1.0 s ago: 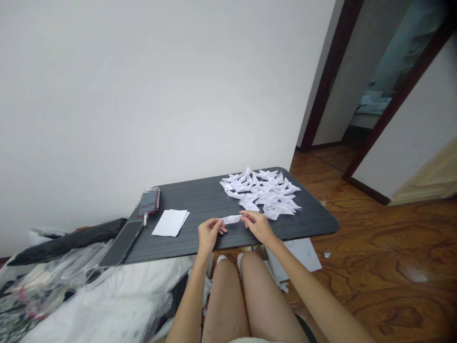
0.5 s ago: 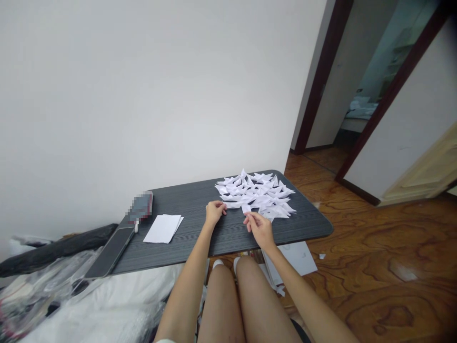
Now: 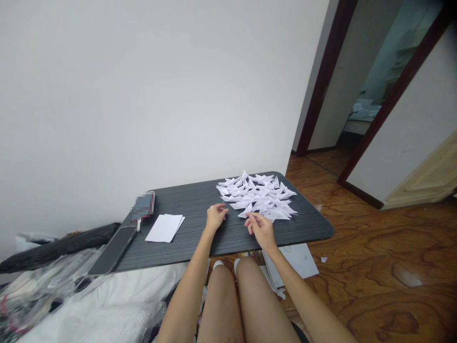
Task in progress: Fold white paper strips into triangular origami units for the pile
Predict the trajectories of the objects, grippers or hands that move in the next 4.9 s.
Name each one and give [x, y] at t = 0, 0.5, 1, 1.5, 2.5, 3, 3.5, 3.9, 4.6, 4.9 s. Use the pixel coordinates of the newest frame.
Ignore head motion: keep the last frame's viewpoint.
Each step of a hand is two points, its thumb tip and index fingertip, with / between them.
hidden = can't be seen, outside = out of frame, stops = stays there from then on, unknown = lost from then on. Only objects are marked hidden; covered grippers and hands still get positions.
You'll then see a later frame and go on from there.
white square paper sheet: [164, 228] [165, 227] [165, 227] [162, 228] [230, 228] [231, 234] [237, 232] [233, 238] [238, 245] [238, 243]
left hand: [228, 210]/[229, 206] [169, 245]/[171, 231] [173, 240]/[171, 237] [168, 238]/[170, 239] [220, 228]/[221, 230] [215, 233]/[219, 234] [239, 244]/[239, 228] [237, 234]/[239, 232] [236, 230]/[238, 237] [232, 227]/[237, 236]
right hand: [251, 215]/[246, 215] [248, 218]/[243, 217] [246, 219]/[242, 219] [245, 220]/[241, 220] [237, 228]/[233, 227] [240, 227]/[236, 229] [240, 224]/[234, 226] [237, 225]/[237, 221] [237, 229]/[238, 225] [237, 226]/[237, 227]

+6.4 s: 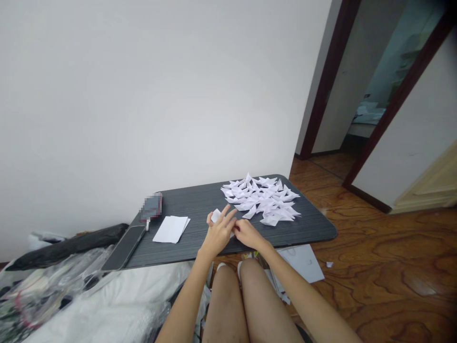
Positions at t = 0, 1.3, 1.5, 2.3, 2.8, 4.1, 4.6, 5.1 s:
white square paper sheet: [218, 217] [238, 231] [239, 232] [240, 235] [240, 235] [244, 232] [244, 233] [242, 229]
left hand: [229, 226]/[237, 223] [232, 225]/[233, 223] [232, 227]/[234, 226] [234, 227]/[236, 230] [234, 228]/[235, 231] [240, 232]/[242, 223] [238, 232]/[239, 230] [237, 230]/[236, 229]
right hand: [232, 227]/[232, 235] [240, 227]/[234, 226] [241, 227]/[235, 227] [242, 228]/[236, 230] [244, 225]/[237, 229] [247, 219]/[245, 227] [244, 221]/[240, 225] [243, 225]/[245, 227]

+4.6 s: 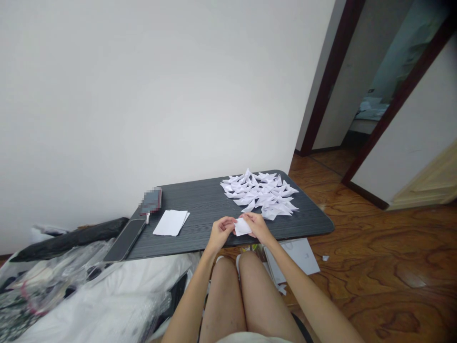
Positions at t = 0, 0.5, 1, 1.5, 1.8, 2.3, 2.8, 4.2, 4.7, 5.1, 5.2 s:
left hand: [237, 225]/[238, 223] [235, 224]/[235, 223] [237, 225]/[238, 223] [239, 226]/[238, 219] [240, 226]/[239, 222] [238, 225]/[236, 222] [231, 222]/[233, 222] [233, 223]/[233, 223] [229, 220]/[232, 224] [231, 224]/[233, 227] [231, 224]/[233, 228]
right hand: [243, 215]/[239, 219] [242, 219]/[244, 221] [243, 218]/[249, 221] [242, 218]/[249, 221] [241, 219]/[247, 222] [241, 221]/[240, 211] [240, 229]/[233, 222] [241, 221]/[239, 224] [241, 225]/[234, 222] [243, 228]/[234, 228] [243, 229]/[234, 229]

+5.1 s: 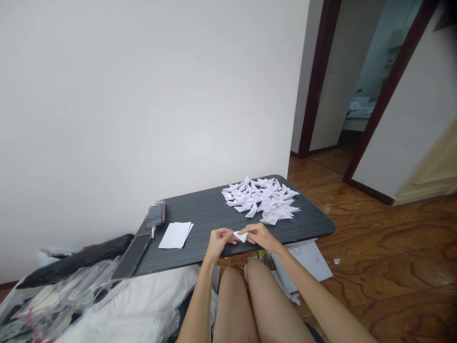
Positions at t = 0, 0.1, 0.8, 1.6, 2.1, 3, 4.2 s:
white square paper sheet: [241, 235] [241, 236] [239, 238] [241, 237] [239, 233] [235, 222] [235, 223]
left hand: [234, 232]/[236, 234] [234, 232]/[236, 235] [235, 234]/[237, 237] [233, 234]/[238, 232] [233, 232]/[234, 233] [237, 223]/[234, 218] [230, 222]/[233, 216]
right hand: [246, 234]/[237, 235] [246, 236]/[238, 236] [243, 235]/[234, 231] [242, 230]/[240, 233] [240, 233]/[237, 231] [235, 219]/[231, 217] [242, 219]/[233, 215]

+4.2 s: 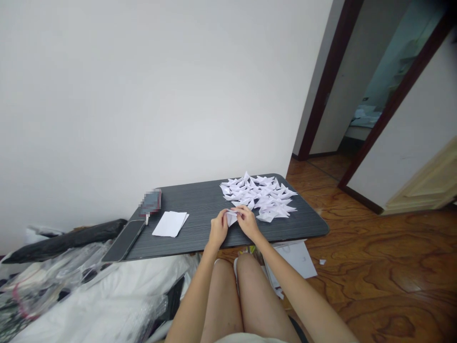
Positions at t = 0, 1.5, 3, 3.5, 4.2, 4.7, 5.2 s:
left hand: [226, 215]/[229, 210] [229, 217]/[231, 217] [233, 220]/[237, 225] [232, 219]/[234, 225] [228, 218]/[229, 224] [224, 215]/[227, 221] [225, 216]/[230, 215]
right hand: [238, 213]/[230, 209] [233, 215]/[231, 215] [236, 212]/[235, 213] [233, 216]/[232, 218] [235, 215]/[230, 223] [234, 226]/[228, 215] [231, 229]/[227, 221]

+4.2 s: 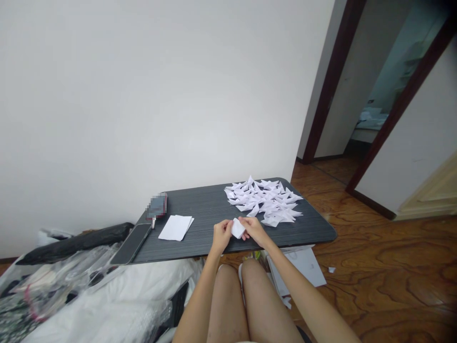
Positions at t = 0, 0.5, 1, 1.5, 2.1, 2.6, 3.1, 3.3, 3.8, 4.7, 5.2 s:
left hand: [233, 222]/[235, 228] [229, 219]/[232, 225] [231, 219]/[235, 219] [233, 220]/[236, 222] [238, 226]/[239, 219] [238, 225]/[240, 223] [239, 225]/[237, 228] [240, 226]/[238, 229] [241, 227]/[239, 229] [241, 227]/[239, 223] [240, 228]/[243, 229]
right hand: [240, 219]/[236, 227] [240, 230]/[234, 219] [236, 233]/[232, 225] [237, 232]/[232, 228] [241, 224]/[237, 220] [240, 224]/[239, 223] [243, 222]/[247, 224] [243, 223]/[249, 225] [243, 223]/[247, 225] [243, 223]/[248, 226] [244, 223]/[241, 222]

